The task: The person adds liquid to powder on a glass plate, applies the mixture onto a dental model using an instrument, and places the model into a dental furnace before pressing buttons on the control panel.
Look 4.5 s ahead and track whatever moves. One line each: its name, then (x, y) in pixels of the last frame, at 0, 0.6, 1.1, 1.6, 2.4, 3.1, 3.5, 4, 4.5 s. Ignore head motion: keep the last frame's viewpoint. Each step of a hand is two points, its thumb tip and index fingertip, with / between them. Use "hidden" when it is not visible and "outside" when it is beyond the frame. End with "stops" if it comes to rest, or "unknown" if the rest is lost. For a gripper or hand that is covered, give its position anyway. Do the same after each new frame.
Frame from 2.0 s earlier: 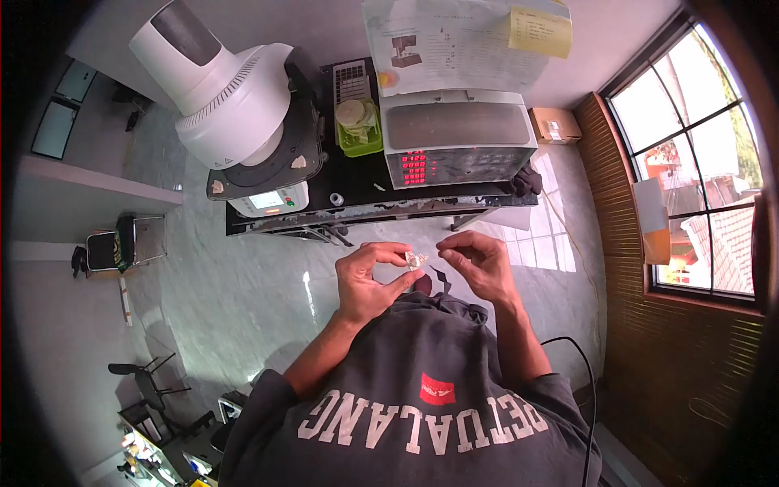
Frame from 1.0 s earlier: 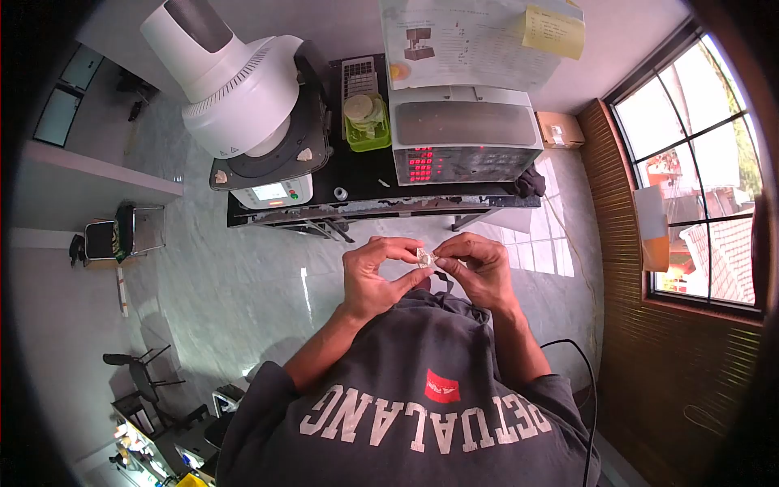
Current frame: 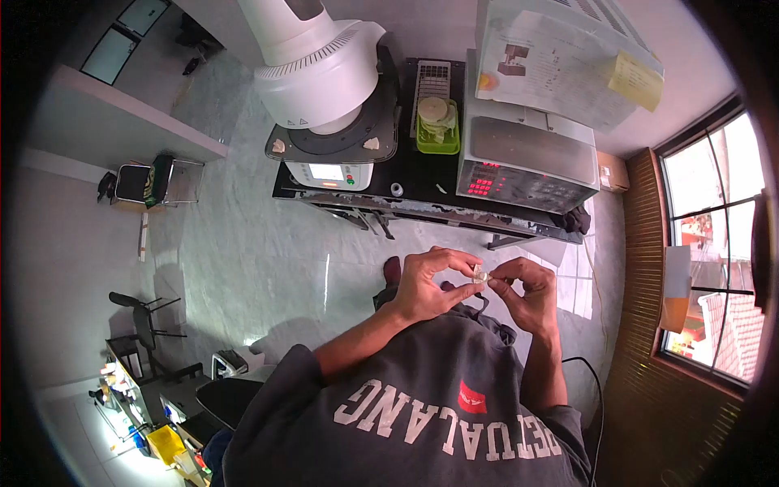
small white dental model: (480, 275) (484, 272) (501, 259) (524, 247) (536, 246) (548, 211) (565, 197) (574, 201) (576, 197)
left hand: (478, 289)/(472, 274) (481, 287)/(477, 270) (477, 274)/(468, 259) (446, 255)/(454, 269) (435, 253)/(454, 261) (404, 259)/(420, 264) (386, 260)/(403, 264) (393, 257)/(410, 263) (414, 259)/(419, 256)
right hand: (490, 282)/(492, 276) (498, 280)/(499, 274) (512, 271)/(514, 267) (531, 260)/(534, 255) (539, 261)/(542, 257) (550, 226)/(553, 221) (565, 213)/(567, 207) (574, 216)/(576, 213) (577, 211)/(579, 207)

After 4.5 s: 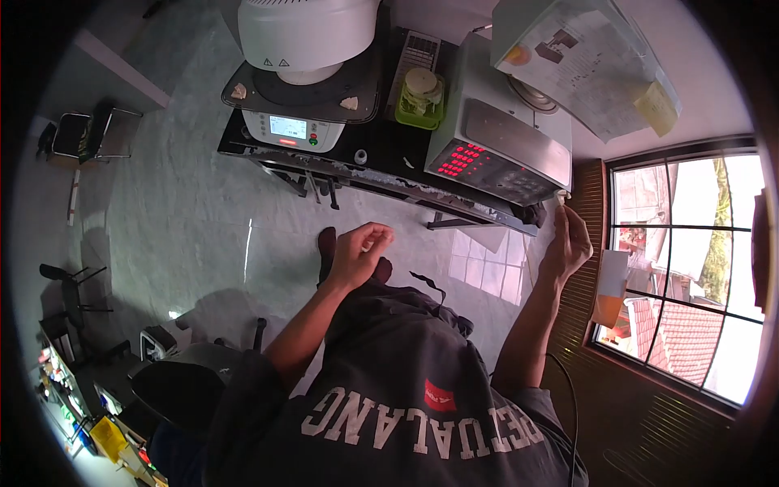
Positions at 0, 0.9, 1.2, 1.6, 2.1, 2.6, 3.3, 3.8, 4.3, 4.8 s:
small white dental model: (561, 196) (545, 151) (544, 150) (547, 148) (543, 145) (546, 139) (547, 136) (548, 127) (546, 117) (545, 119)
left hand: (388, 235)/(391, 232) (385, 223)/(382, 220) stops
right hand: (561, 210)/(562, 206) (546, 162)/(547, 159) (545, 161)/(547, 157) (549, 159)/(550, 155) (544, 156)/(546, 153) (546, 149)/(548, 146) (550, 148)/(551, 143) (549, 138)/(551, 136) (547, 129)/(550, 128) (545, 131)/(548, 129)

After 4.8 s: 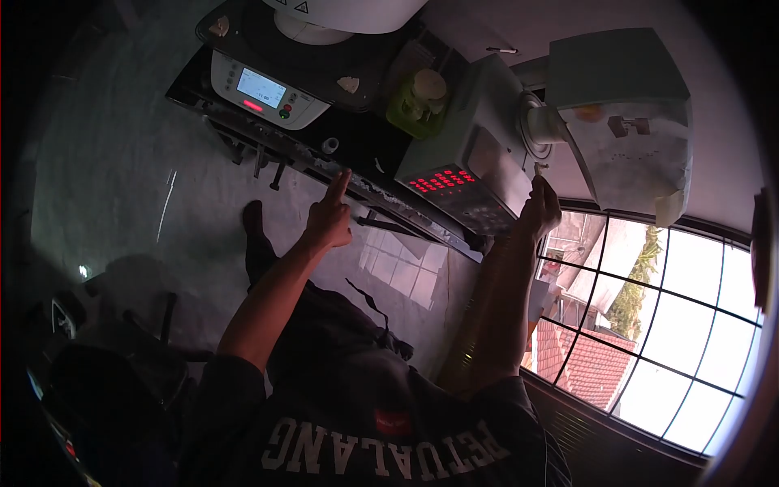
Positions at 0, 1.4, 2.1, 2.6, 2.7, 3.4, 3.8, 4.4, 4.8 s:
small white dental model: (539, 168) (563, 137) (563, 133) (563, 132) (564, 132) (561, 126) hidden hidden hidden
right hand: (535, 180)/(537, 177) (562, 142)/(559, 145) (562, 138)/(561, 139) (561, 137)/(562, 137) (562, 139)/(564, 137) (562, 146)/(565, 130) (549, 222)/(556, 213) (471, 240)/(480, 235) (465, 242)/(477, 233)

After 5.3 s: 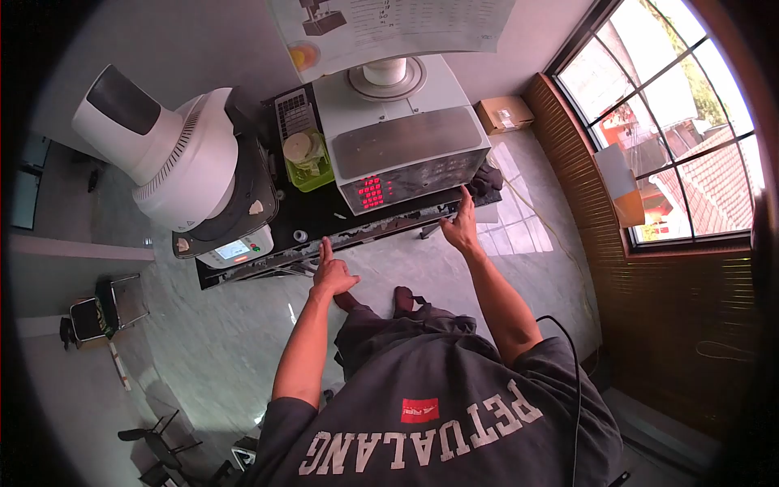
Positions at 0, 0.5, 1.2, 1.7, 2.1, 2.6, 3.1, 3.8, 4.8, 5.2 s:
right hand: (441, 218)/(463, 184) (441, 216)/(466, 172) (441, 214)/(467, 170) (442, 215)/(465, 170) (438, 236)/(449, 199) stops

